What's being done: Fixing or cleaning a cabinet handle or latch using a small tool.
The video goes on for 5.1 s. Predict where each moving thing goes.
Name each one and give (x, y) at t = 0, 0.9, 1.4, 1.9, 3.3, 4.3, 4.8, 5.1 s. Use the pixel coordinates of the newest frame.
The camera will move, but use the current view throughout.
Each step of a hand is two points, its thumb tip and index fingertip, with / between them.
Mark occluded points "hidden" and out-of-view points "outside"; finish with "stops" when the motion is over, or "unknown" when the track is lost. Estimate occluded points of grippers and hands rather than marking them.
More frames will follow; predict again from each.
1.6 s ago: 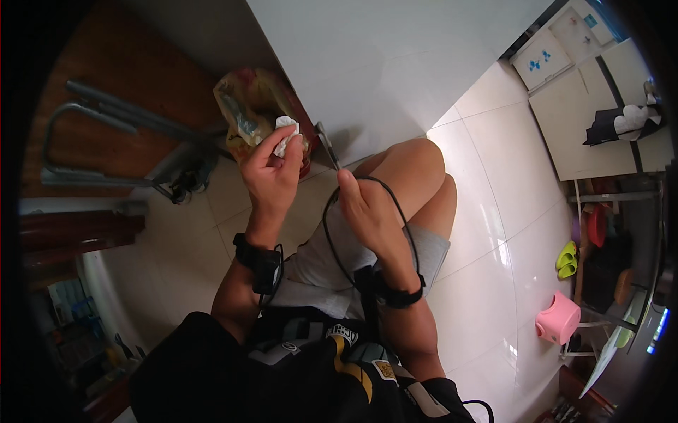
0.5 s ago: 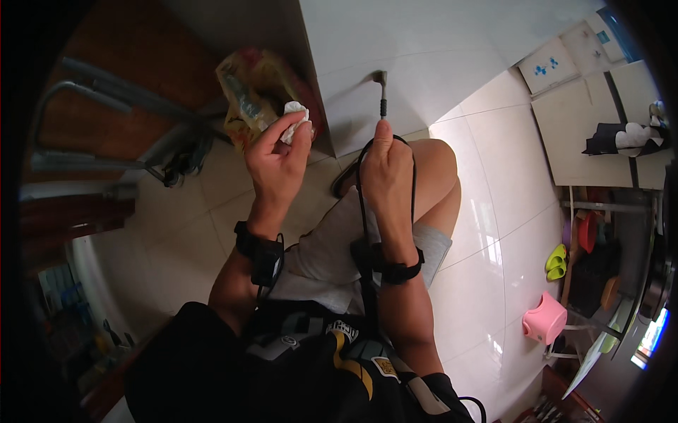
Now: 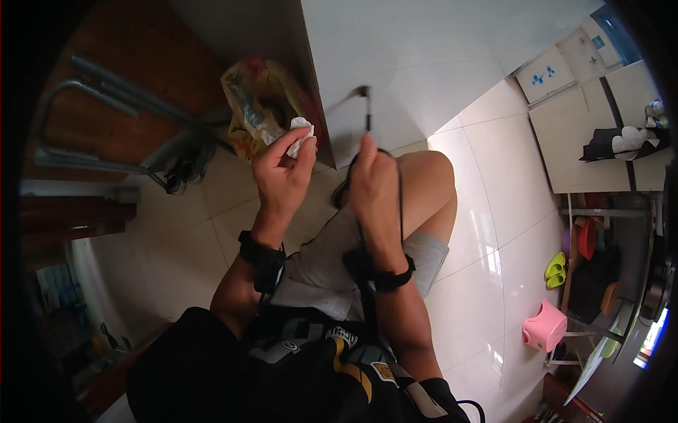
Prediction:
small gray long-handled brush: (369, 122) (382, 119) (397, 133) (498, 288) (453, 372) (447, 168) (399, 100) (407, 99)
crumpled white tissue: (300, 135) (340, 100) (315, 163) (324, 153) (320, 136) (330, 130) (315, 89) (348, 35)
left hand: (314, 142)/(312, 131) (352, 109)/(349, 102) (325, 174)/(323, 166) (325, 161)/(324, 152) (321, 138)/(322, 132) (339, 138)/(338, 130) (323, 98)/(320, 87) (356, 54)/(349, 39)
right hand: (364, 139)/(355, 174) (376, 134)/(367, 173) (400, 150)/(388, 185) (495, 290)/(483, 305) (447, 373)/(442, 376) (436, 201)/(427, 199) (365, 134)/(364, 136) (370, 127)/(376, 123)

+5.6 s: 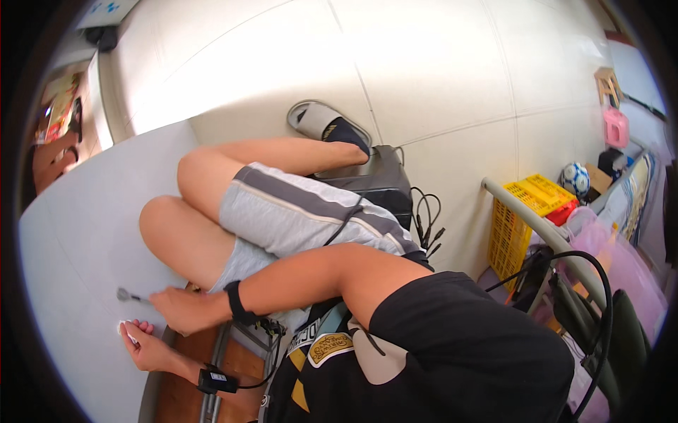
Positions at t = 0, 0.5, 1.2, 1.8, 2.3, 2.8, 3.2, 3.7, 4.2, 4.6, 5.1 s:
small gray long-handled brush: (138, 298) (146, 288) (162, 296) (168, 292) (175, 305) (155, 284) (159, 285) (162, 294) (155, 301) (154, 307) (146, 288)
crumpled white tissue: (125, 330) (144, 338) (166, 333) (172, 338) (183, 336) (187, 335) (154, 336) (198, 305) (190, 330) stops
left hand: (124, 325)/(122, 323) (143, 335)/(139, 332) (164, 329)/(162, 323) (172, 335)/(168, 328) (182, 334)/(178, 329) (186, 333)/(182, 328) (154, 332)/(150, 327) (198, 301)/(194, 298) (190, 334)/(186, 324) stops
right hand: (166, 311)/(165, 307) (170, 302)/(174, 303) (184, 303)/(184, 303) (195, 306)/(196, 309) (193, 310)/(195, 312) (173, 289)/(172, 293) (179, 292)/(176, 296) (182, 298)/(179, 301) (174, 303)/(170, 304) (173, 305)/(169, 303) (173, 296)/(177, 301)

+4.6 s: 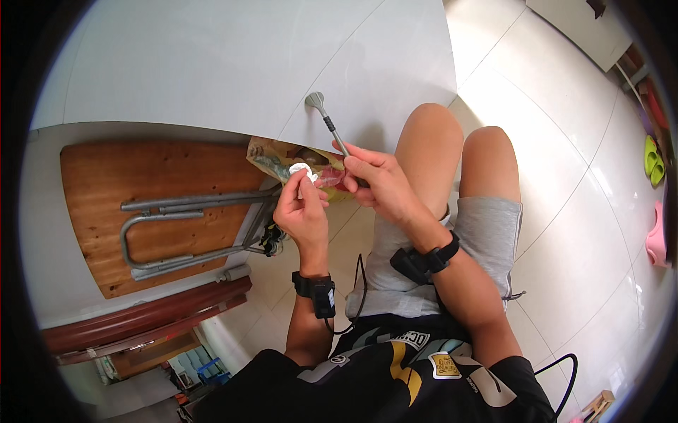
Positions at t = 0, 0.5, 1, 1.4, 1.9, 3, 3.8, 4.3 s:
small gray long-handled brush: (331, 126) (351, 111) (341, 150) (339, 162) (326, 166) (319, 164) (344, 142) (355, 127)
crumpled white tissue: (302, 172) (303, 172) (303, 172) (289, 173) (298, 174) (306, 173) (316, 172) (316, 171)
right hand: (353, 154)/(339, 144) (360, 151)/(348, 155) (352, 178)/(335, 181) (348, 185)/(335, 179) (341, 190)/(329, 199) (336, 190)/(325, 186) (356, 166)/(343, 162) (360, 160)/(346, 155)

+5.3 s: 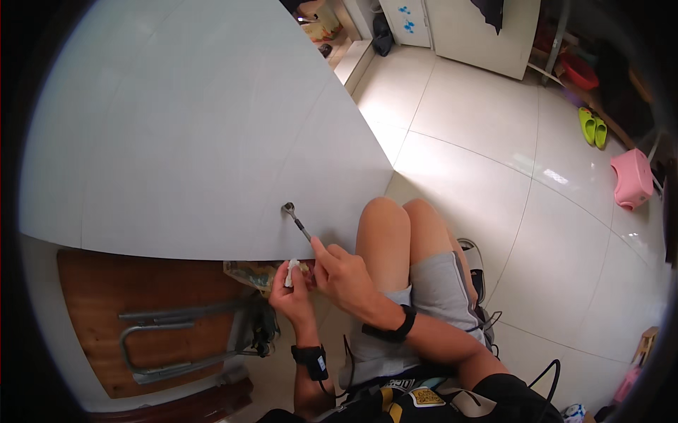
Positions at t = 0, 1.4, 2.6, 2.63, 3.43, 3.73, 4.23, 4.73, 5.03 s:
small gray long-handled brush: (301, 226) (342, 184) (348, 181) (345, 183) (349, 179) (343, 185) (337, 193) (304, 209) (299, 216)
crumpled white tissue: (291, 271) (293, 173) (290, 166) (290, 166) (291, 160) (292, 181) (294, 217) (298, 252) (327, 297)
left hand: (295, 267)/(288, 259) (297, 180)/(293, 182) (295, 173)/(290, 178) (295, 172)/(291, 176) (293, 173)/(287, 176) (299, 178)/(294, 183) (293, 177)/(288, 180) (307, 246)/(299, 239) (332, 291)/(327, 287)
right hand: (325, 257)/(319, 235) (354, 220)/(354, 202) (367, 214)/(359, 199) (366, 215)/(358, 201) (364, 217)/(360, 202) (362, 219)/(357, 202) (356, 220)/(352, 208) (330, 235)/(327, 219) (326, 240)/(323, 224)

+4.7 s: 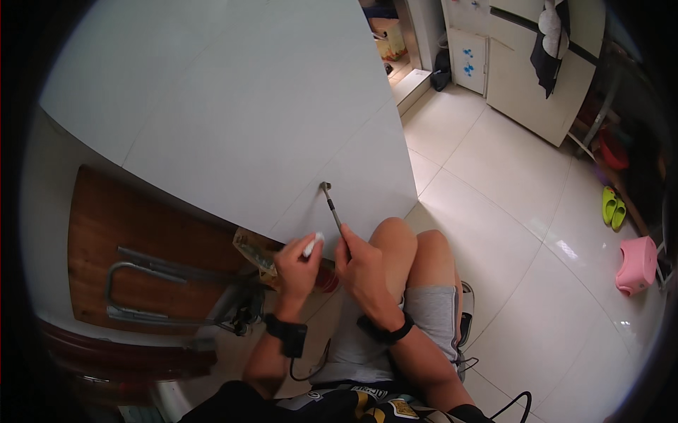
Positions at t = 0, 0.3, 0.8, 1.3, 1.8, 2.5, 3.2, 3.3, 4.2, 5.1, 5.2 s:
small gray long-handled brush: (332, 207) (325, 213) (330, 206) (355, 200) (347, 200) (392, 159) (396, 139) (393, 140) (397, 104) (406, 135) (378, 138)
crumpled white tissue: (312, 244) (324, 295) (346, 313) (344, 305) (345, 304) (343, 251) (357, 117) (355, 126) (374, 138) hidden hidden
left hand: (323, 242)/(317, 233) (331, 291)/(327, 286) (350, 310)/(348, 303) (348, 303)/(348, 298) (351, 300)/(352, 298) (347, 250)/(349, 245) (367, 113)/(360, 108) (361, 121)/(355, 117) (380, 140)/(372, 135) (442, 240)/(450, 225) (436, 252)/(444, 237)
right hand: (347, 238)/(348, 223) (342, 241)/(344, 226) (347, 241)/(348, 226) (358, 233)/(357, 220) (361, 232)/(359, 218) (416, 194)/(413, 182) (408, 163)/(404, 154) (403, 162)/(400, 154) (411, 128)/(405, 122) (403, 154)/(399, 157) (394, 159)/(391, 160)

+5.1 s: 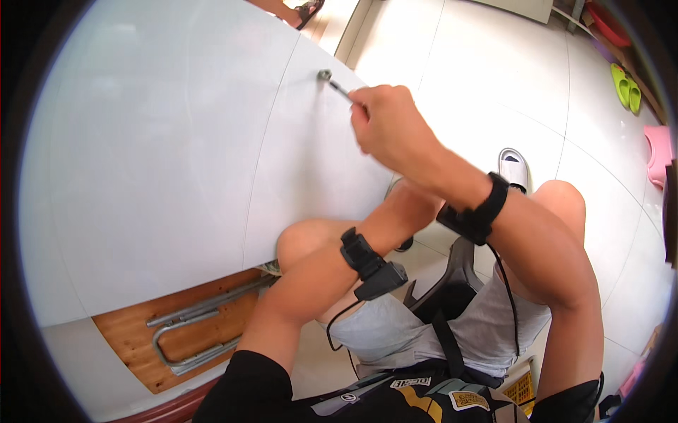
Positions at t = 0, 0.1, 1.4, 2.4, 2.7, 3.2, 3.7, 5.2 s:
small gray long-handled brush: (339, 89) (304, 111) (339, 87) (297, 115) (318, 73) (346, 66) (302, 141) (336, 86)
crumpled white tissue: hidden hidden (298, 110) (319, 115) (326, 117) (304, 77) hidden hidden
left hand: (441, 191)/(445, 169) (438, 204)/(443, 183) (306, 107)/(295, 102) (371, 137)/(357, 131) (330, 116)/(326, 119) (313, 88)/(310, 88) (423, 202)/(426, 199) (397, 176)/(397, 174)
right hand: (345, 116)/(342, 120) (336, 128)/(334, 129) (357, 105)/(351, 107) (335, 120)/(331, 117) (343, 90)/(339, 86) (372, 83)/(373, 94) (328, 162)/(334, 165) (355, 105)/(352, 110)

